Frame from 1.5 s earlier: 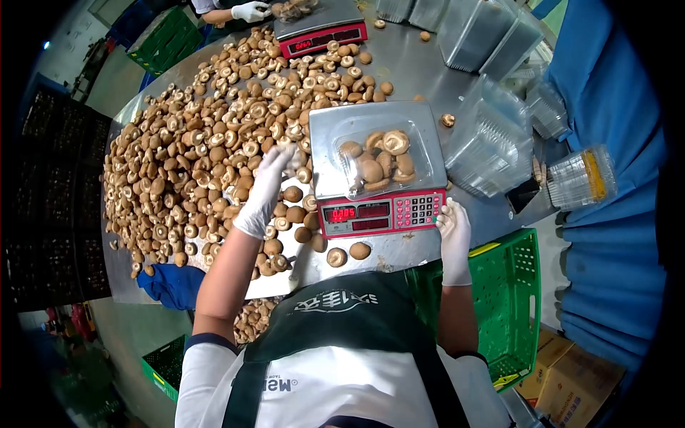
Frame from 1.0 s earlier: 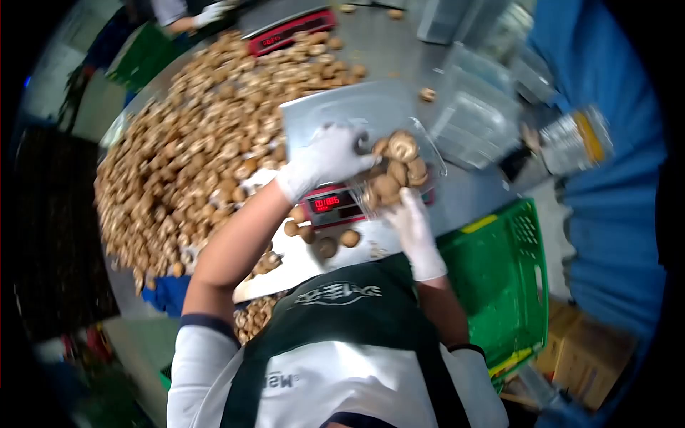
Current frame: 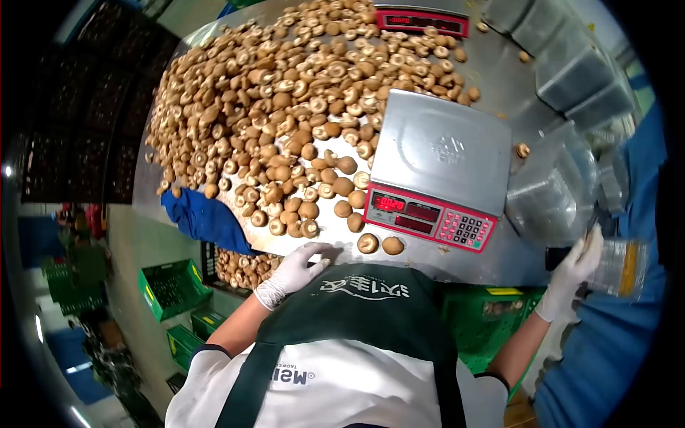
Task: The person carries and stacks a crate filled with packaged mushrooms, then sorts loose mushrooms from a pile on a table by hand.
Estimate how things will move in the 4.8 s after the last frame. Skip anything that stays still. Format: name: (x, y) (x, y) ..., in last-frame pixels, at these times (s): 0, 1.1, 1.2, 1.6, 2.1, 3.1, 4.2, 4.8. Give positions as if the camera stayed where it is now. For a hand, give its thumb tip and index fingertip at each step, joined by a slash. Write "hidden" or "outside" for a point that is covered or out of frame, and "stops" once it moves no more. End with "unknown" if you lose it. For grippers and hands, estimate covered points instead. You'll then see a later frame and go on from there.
clear plastic clamshell box: (551, 184) (452, 153) stops
small brown mushroom: (367, 244) (367, 244) (367, 244) (368, 244) (345, 243) (342, 242) hidden hidden
round brown mushroom: (393, 245) (393, 245) (393, 245) (390, 243) (364, 242) (357, 227) (452, 150) (414, 176)
left hand: (327, 261)/(329, 246) (349, 244)/(352, 225) (352, 251)/(357, 234) (358, 250)/(361, 241) (332, 245)/(337, 242) (322, 233)/(334, 239) (253, 217)/(241, 199) (259, 197)/(253, 181)
right hand: (581, 243)/(590, 232) (472, 187)/(471, 185) (462, 200)/(460, 198) (383, 253)/(384, 232) (349, 251)/(348, 225) (353, 220)/(341, 234) (442, 154)/(450, 129) (260, 156)/(255, 136)

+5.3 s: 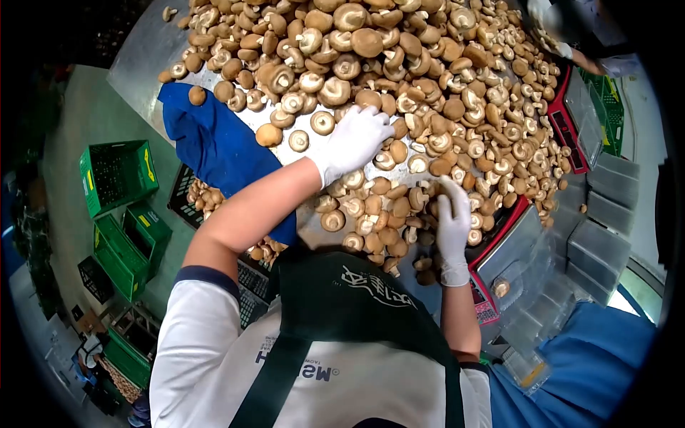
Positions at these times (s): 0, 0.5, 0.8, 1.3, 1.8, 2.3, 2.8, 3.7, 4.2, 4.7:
small brown mushroom: hidden hidden (376, 259) (380, 261) (252, 257) hidden hidden hidden hidden hidden
round brown mushroom: hidden hidden (397, 271) (402, 273) (415, 281) (389, 290) (389, 290) (378, 272) hidden hidden
small brown mushroom: hidden hidden hidden hidden (378, 248) (378, 248) (377, 252) (245, 260) hidden hidden
left hand: (379, 144)/(388, 132) (247, 219)/(237, 206) (321, 253)/(328, 238) (370, 268)/(383, 259) (260, 271)/(258, 256) (358, 265)/(368, 255) (369, 257)/(376, 248) (257, 266)/(252, 245) (323, 217)/(327, 197) (318, 227)/(320, 212)
right hand: (442, 198)/(444, 183) (411, 278)/(416, 266) (398, 268)/(398, 261) (404, 267)/(398, 258) (416, 274)/(412, 263) (401, 270)/(411, 260) (400, 263)/(409, 251) (374, 280)/(384, 263) (448, 237)/(470, 219) (356, 196)/(358, 172)

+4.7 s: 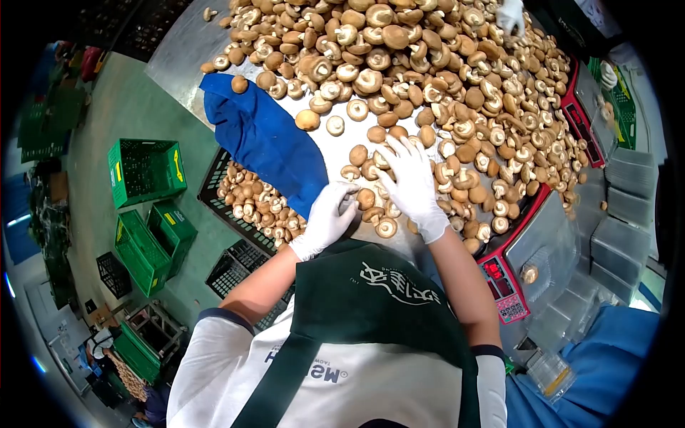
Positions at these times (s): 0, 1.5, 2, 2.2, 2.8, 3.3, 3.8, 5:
handful of brown mushrooms: hidden hidden (367, 154) (376, 175) (364, 155) (357, 141) (348, 162) (345, 172)
left hand: (353, 204)/(355, 188) (370, 143)/(369, 136) (382, 131)/(387, 130) (376, 173)/(382, 165) (391, 109)/(391, 99) (349, 116)/(364, 117) (339, 146)/(355, 148) (328, 148)/(353, 154)
right hand: (389, 170)/(391, 147) (385, 187)/(390, 183) (419, 123)/(408, 112) (412, 136)/(408, 129) (427, 143)/(430, 139) (425, 113)/(426, 89) (403, 99)/(406, 93) (361, 136)/(359, 112)

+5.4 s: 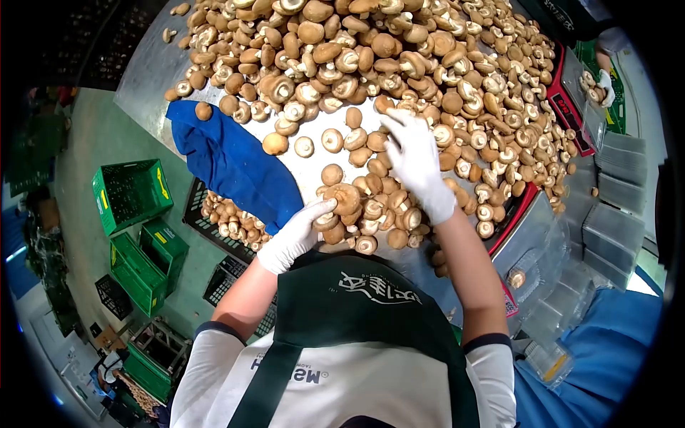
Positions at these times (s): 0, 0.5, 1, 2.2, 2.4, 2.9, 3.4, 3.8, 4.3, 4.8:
handful of brown mushrooms: (337, 212) (337, 211) (284, 208) (322, 255) (326, 254) (310, 243) (301, 242) (293, 253) (279, 250) (275, 256)
large golden mushroom: (275, 143) (275, 143) (275, 143) (275, 143) (275, 143) (275, 143) (275, 143) (274, 141) (288, 166) (290, 240)
left hand: (334, 200)/(349, 198) (327, 217)/(347, 199) (258, 199)/(284, 188) (295, 262)/(326, 250) (297, 263)/(327, 247) (278, 245)/(309, 238) (267, 245)/(298, 237) (258, 261)/(287, 246) (241, 264)/(270, 250) (239, 274)/(267, 255)
right hand: (388, 144)/(383, 128) (371, 186)/(367, 178) (355, 138)/(356, 125) (335, 203)/(330, 187) (335, 191)/(329, 171) (286, 132)/(280, 122) (305, 106)/(295, 96) (276, 150)/(266, 132) (286, 183)/(290, 168) (296, 267)/(295, 239)

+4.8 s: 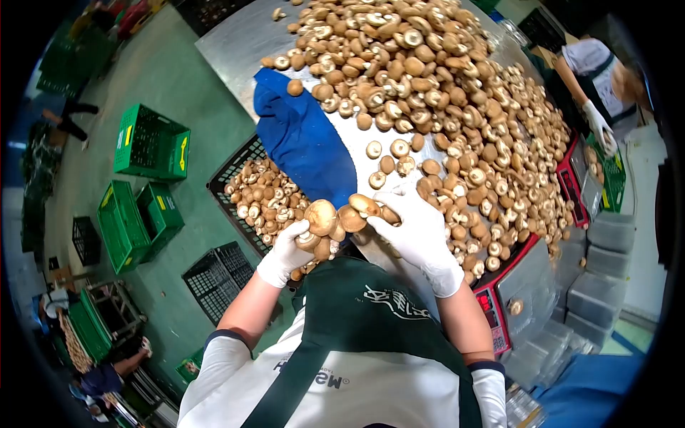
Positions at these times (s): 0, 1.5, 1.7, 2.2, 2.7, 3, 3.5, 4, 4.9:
handful of brown mushrooms: (324, 228) (526, 310) (531, 315) (528, 309) stops
large golden mushroom: (364, 204) (555, 323) (556, 323) (546, 310) stops
left hand: (303, 220)/(333, 215) (526, 328)/(535, 327) (538, 329)/(547, 325) (464, 290)/(460, 287) (408, 258)/(413, 243) (455, 247)/(462, 235) (471, 217)/(481, 223) (479, 218)/(485, 226) (466, 233)/(479, 221)
right hand: (376, 219)/(380, 197) (557, 335)/(558, 326) (557, 335)/(558, 326) (483, 329)/(488, 315) (552, 290)/(554, 278) (513, 219)/(517, 216) (515, 218)/(521, 214) (494, 227)/(518, 212) (505, 218)/(505, 210)

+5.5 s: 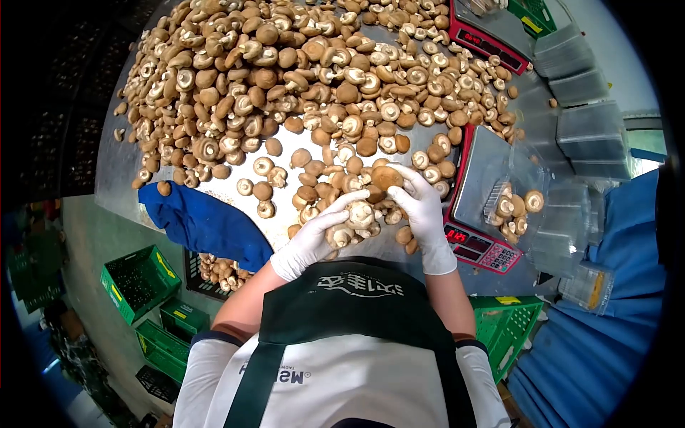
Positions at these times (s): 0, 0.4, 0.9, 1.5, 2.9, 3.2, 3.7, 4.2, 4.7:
handful of white-stemmed mushrooms: (353, 225) (341, 235) (333, 245) (305, 261) (349, 227) (350, 219) (234, 285) (302, 228) (322, 223)
wide brown mushroom: (385, 179) (356, 205) (357, 212) (309, 239) hidden hidden hidden hidden hidden
pale wide mushroom: hidden hidden hidden hidden (408, 133) (377, 167) (241, 262) hidden hidden
left hand: (349, 211)/(369, 193) (341, 209)/(356, 204) (332, 221)/(351, 220) (298, 249)/(310, 239) (350, 208)/(369, 206) (351, 198)/(367, 192) (238, 266)/(246, 271) (294, 207)/(313, 209) (315, 203)/(340, 206)
right hand: (390, 188)/(390, 165) (367, 215)/(364, 184) (364, 222)/(362, 204) (343, 241)/(334, 226) (417, 131)/(411, 126) (388, 163)/(384, 155) (402, 138)/(400, 129) (375, 140)/(379, 121) (368, 124)/(370, 110)

